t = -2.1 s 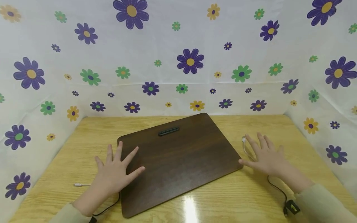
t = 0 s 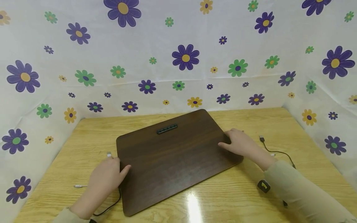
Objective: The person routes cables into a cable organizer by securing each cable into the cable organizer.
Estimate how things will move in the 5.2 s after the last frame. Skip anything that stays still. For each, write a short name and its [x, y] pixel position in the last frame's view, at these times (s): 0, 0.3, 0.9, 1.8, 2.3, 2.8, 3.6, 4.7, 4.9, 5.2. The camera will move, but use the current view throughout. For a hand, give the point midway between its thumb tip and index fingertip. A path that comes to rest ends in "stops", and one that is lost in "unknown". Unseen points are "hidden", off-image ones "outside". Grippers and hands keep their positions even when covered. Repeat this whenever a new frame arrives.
dark wooden board with cable organizer: [175, 157] [175, 157] [175, 157] [178, 158] [182, 157] [185, 156] [188, 156] stops
left hand: [123, 165] [121, 170] [121, 171] [122, 168] [124, 163] [127, 160] [130, 157] [134, 153] stops
right hand: [214, 136] [215, 140] [216, 139] [220, 142] [223, 144] [228, 147] [233, 150] [236, 153] stops

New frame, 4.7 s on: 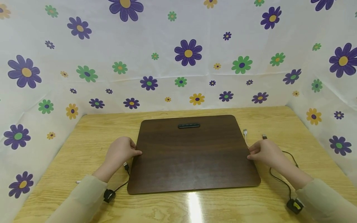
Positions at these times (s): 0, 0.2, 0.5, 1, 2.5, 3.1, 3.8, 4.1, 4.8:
left hand: [135, 150] [136, 150] [135, 150] [135, 150] [131, 152] [129, 155] [126, 162] [125, 162] [121, 165]
right hand: [239, 151] [238, 151] [239, 152] [239, 151] [225, 144] [213, 145] [195, 151] [189, 153] [179, 153]

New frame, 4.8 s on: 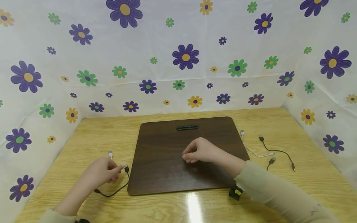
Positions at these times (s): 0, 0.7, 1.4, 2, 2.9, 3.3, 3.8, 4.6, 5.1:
left hand: [120, 167] [114, 173] [107, 177] [100, 184] [96, 189] [98, 187] [97, 187] [101, 188] [105, 188]
right hand: [178, 154] [168, 158] [155, 162] [149, 165] [135, 168] [129, 167] [127, 168] stops

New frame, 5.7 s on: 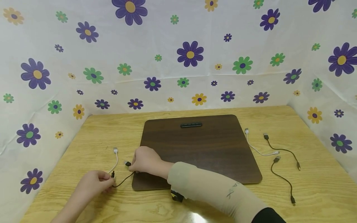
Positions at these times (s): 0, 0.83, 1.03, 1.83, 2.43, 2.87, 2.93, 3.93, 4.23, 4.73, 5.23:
short black USB cable: [126, 178] [128, 178] [131, 176] [138, 169] [143, 165] [149, 161] [150, 160] [160, 154] [163, 151] [168, 149] [172, 145]
left hand: [114, 177] [117, 176] [119, 177] [126, 176] [133, 172] [140, 169] [140, 168] [150, 163] [153, 160] [158, 158] [162, 154]
right hand: [132, 166] [130, 159] [133, 157] [144, 149] [149, 145] [154, 141] [155, 141] [163, 135] [166, 134] [169, 132] [173, 129]

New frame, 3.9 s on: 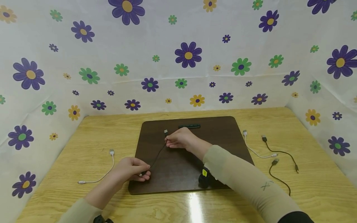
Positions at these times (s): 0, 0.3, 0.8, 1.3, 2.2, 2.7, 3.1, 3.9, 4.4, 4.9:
short black USB cable: [157, 156] [161, 153] [165, 150] [169, 147] [174, 140] [175, 140] stops
left hand: [147, 165] [150, 163] [155, 160] [159, 156] [164, 149] [166, 147] [166, 147] [165, 144] stops
right hand: [161, 137] [163, 135] [167, 133] [171, 131] [176, 126] stops

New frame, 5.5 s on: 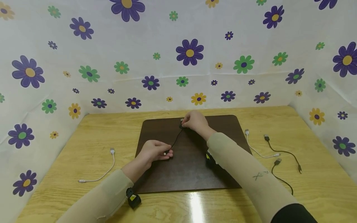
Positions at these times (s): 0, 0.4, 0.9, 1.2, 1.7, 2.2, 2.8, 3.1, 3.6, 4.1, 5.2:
short black USB cable: [177, 138] [178, 138] [180, 138] [180, 140] [181, 141] [176, 149] stops
left hand: [166, 145] [166, 146] [165, 147] [164, 148] [162, 150] [159, 150] [154, 152] [152, 152] [148, 154] [143, 156] [127, 160]
right hand: [177, 125] [177, 125] [177, 125] [177, 125] [177, 123] [174, 126] [168, 131] [167, 133] [161, 136] [156, 139] [143, 147]

